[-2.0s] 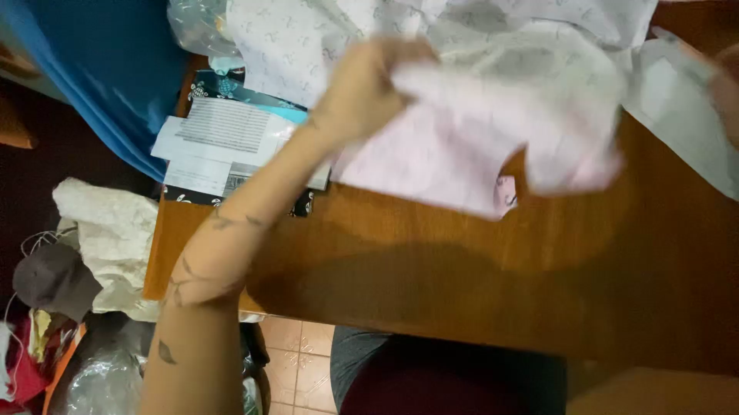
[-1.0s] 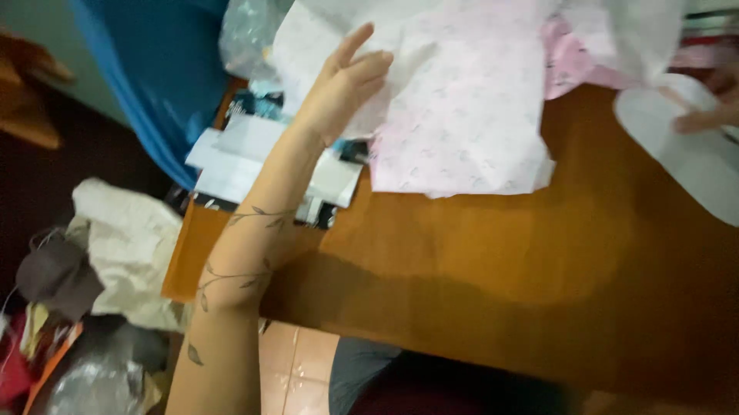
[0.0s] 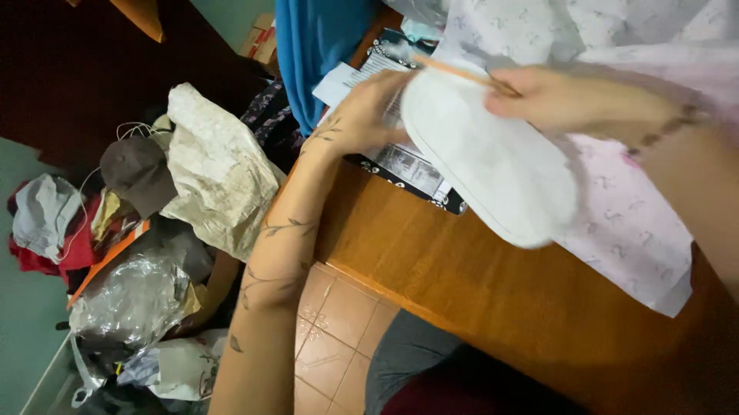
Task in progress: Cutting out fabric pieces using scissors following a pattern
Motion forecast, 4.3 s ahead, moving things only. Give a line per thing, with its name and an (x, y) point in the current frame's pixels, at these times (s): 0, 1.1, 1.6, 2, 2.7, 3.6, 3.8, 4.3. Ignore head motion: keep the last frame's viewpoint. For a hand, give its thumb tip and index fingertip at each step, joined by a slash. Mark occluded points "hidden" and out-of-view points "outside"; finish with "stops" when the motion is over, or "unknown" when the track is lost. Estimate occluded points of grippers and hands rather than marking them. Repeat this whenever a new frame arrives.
pink panda-print fabric: (629, 127) hidden hidden hidden (723, 193) (703, 211) (733, 229) outside
white oval paper pattern: (490, 156) (437, 123) stops
orange pencil: (464, 75) (449, 87) stops
metal scissors: hidden hidden hidden hidden hidden (635, 80) (652, 94) (650, 103)
left hand: (419, 142)/(426, 71) (419, 145)/(428, 100) (428, 110)/(440, 83) (431, 111)/(440, 86) (543, 214)/(576, 135) (546, 253)/(555, 221) (556, 266)/(571, 222) (592, 274)/(615, 205)

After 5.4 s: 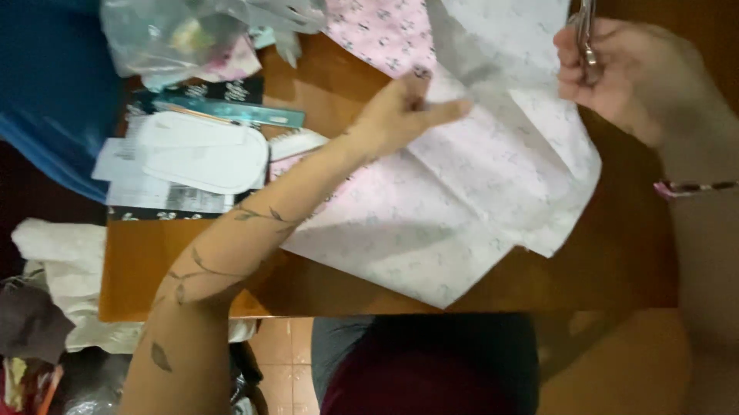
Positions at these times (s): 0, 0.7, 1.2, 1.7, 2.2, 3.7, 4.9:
pink panda-print fabric: (468, 156) (425, 165) (420, 145) (407, 116) (406, 127) (406, 54) (428, 89)
metal scissors: (587, 35) (546, 63) (592, 24) (543, 83) (557, 74) (514, 271) (498, 259)
left hand: (467, 111)/(417, 114) (362, 203)/(367, 173) (358, 141)/(374, 138) (392, 187)/(394, 166) (374, 190)/(359, 180) (452, 150)/(453, 94) (468, 173)/(455, 112)
right hand: (589, 40)/(563, 41) (513, 122)/(526, 96) (501, 112)/(553, 87) (450, 157)/(487, 133) (455, 142)/(505, 133) (502, 277)/(492, 313) (475, 296)/(470, 300)

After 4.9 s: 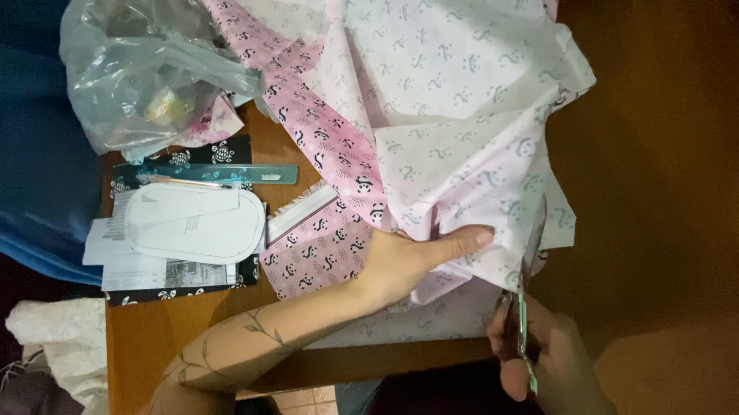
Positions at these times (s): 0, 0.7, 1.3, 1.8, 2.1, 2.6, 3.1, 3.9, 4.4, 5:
pink panda-print fabric: (427, 150) (429, 154) (428, 160) (427, 166) (430, 168) (430, 170) (431, 173) (425, 170) stops
metal scissors: (522, 300) (525, 296) (524, 295) (522, 294) (523, 294) (530, 294) (537, 301) (518, 284) (517, 277) (514, 277)
left hand: (485, 235)/(459, 168) (486, 239)/(460, 170) (481, 236)/(457, 169) (478, 231)/(461, 176) (478, 229)/(456, 163) (474, 233)/(464, 186) (474, 230)/(464, 182) (464, 233)/(465, 204) (472, 241)/(459, 184) (469, 239)/(462, 196)
right hand: (505, 343)/(500, 348) (515, 366)/(508, 359) (523, 377)/(517, 368) (509, 363)/(521, 375) (537, 372)/(523, 372) (535, 361)/(537, 370) (570, 378)/(567, 392) (529, 363)/(537, 353) (545, 366)/(534, 348) (526, 359)/(525, 345)

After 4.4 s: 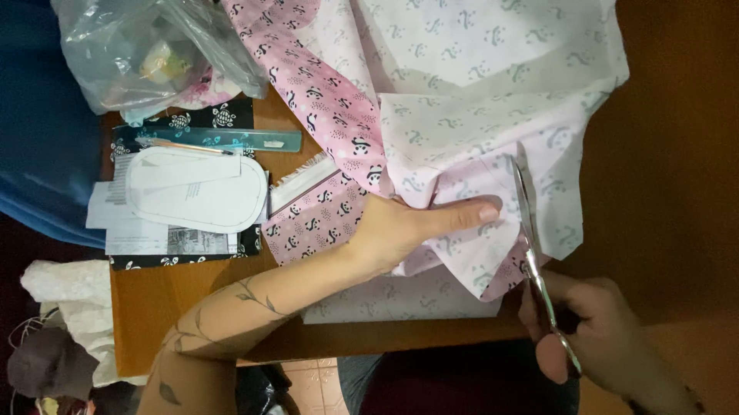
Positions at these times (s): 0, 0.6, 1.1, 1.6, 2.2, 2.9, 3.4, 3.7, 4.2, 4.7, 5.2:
pink panda-print fabric: (439, 133) (438, 134) (437, 132) (440, 136) (438, 144) (430, 158) (426, 206) (422, 209) (415, 216) stops
metal scissors: (532, 259) (529, 258) (536, 264) (543, 273) (550, 278) (557, 307) (550, 361) (548, 344) (536, 335) (547, 334) (554, 331)
left hand: (488, 219)/(477, 154) (486, 217)/(481, 168) (481, 206)/(475, 148) (474, 192)/(472, 146) (477, 197)/(472, 155) (439, 236)/(420, 200) (423, 288)/(432, 254) (418, 290)/(433, 235) (416, 295)/(428, 236) (413, 291)/(426, 235) (415, 291)/(423, 223)
right hand: (557, 354)/(544, 333) (536, 345)/(535, 329) (551, 357)/(549, 335) (568, 360)/(567, 350) (579, 350)/(580, 369) (578, 362)/(604, 374) outside/(584, 394) outside/(581, 382) (568, 403)/(573, 386) (582, 367)/(580, 387) outside/(606, 387)

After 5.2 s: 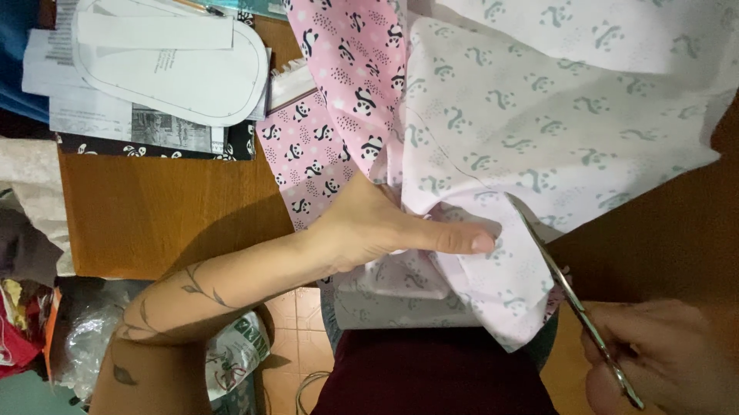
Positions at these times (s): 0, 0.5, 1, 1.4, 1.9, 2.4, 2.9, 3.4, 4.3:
pink panda-print fabric: (491, 144) (473, 143) (493, 145) (492, 148) (489, 152) (498, 159) (505, 145) (491, 138) (490, 133)
metal scissors: (570, 297) (586, 318) (588, 321) (579, 308) (577, 314) (575, 320) (600, 345) (595, 340) (561, 286)
left hand: (478, 248)/(493, 157) (458, 202)/(407, 131) (478, 262)/(487, 214) (473, 261)/(477, 205) (474, 265)/(486, 214) (476, 269)/(480, 215) (485, 274)/(503, 197) (472, 251)/(411, 251) (477, 252)/(445, 248)
right hand: (595, 394)/(617, 362) (613, 358)/(624, 378) (595, 375)/(633, 393) (582, 372)/(637, 365) (634, 383)/(636, 379) (628, 397)/(627, 386) (586, 368)/(625, 393) (594, 380)/(561, 326) (604, 345)/(561, 329)

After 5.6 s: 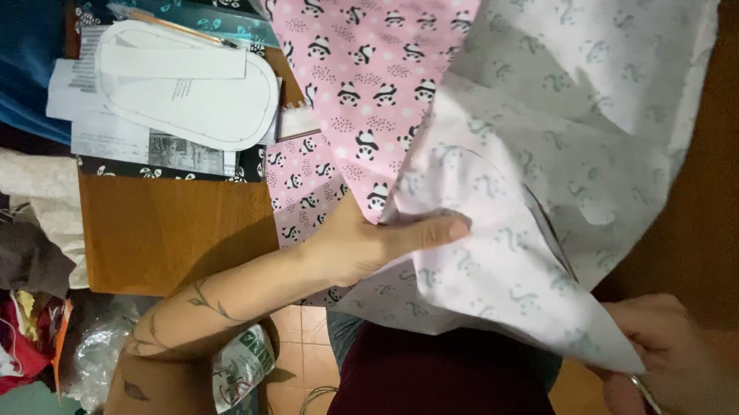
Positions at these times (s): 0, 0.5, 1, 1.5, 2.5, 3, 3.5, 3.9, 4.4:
pink panda-print fabric: (485, 156) (485, 163) (483, 162) (484, 157) (455, 111) (430, 118) (430, 124) (416, 134) (413, 140)
metal scissors: (568, 271) (561, 271) (563, 274) (566, 275) (514, 262) (508, 254) (517, 253) stops
left hand: (456, 234)/(435, 115) (459, 247)/(453, 142) (459, 240)/(445, 126) (459, 246)/(453, 160) (388, 235)/(370, 186) (397, 253)/(380, 197) (403, 258)/(382, 191) (393, 260)/(356, 274) (392, 261)/(346, 280)
right hand: (590, 342)/(602, 361) (575, 324)/(546, 304) (573, 336)/(551, 320) (584, 346)/(583, 338) (547, 317)/(571, 321) (529, 301)/(501, 297) (545, 306)/(504, 281) (536, 310)/(530, 324) (541, 318)/(593, 327)

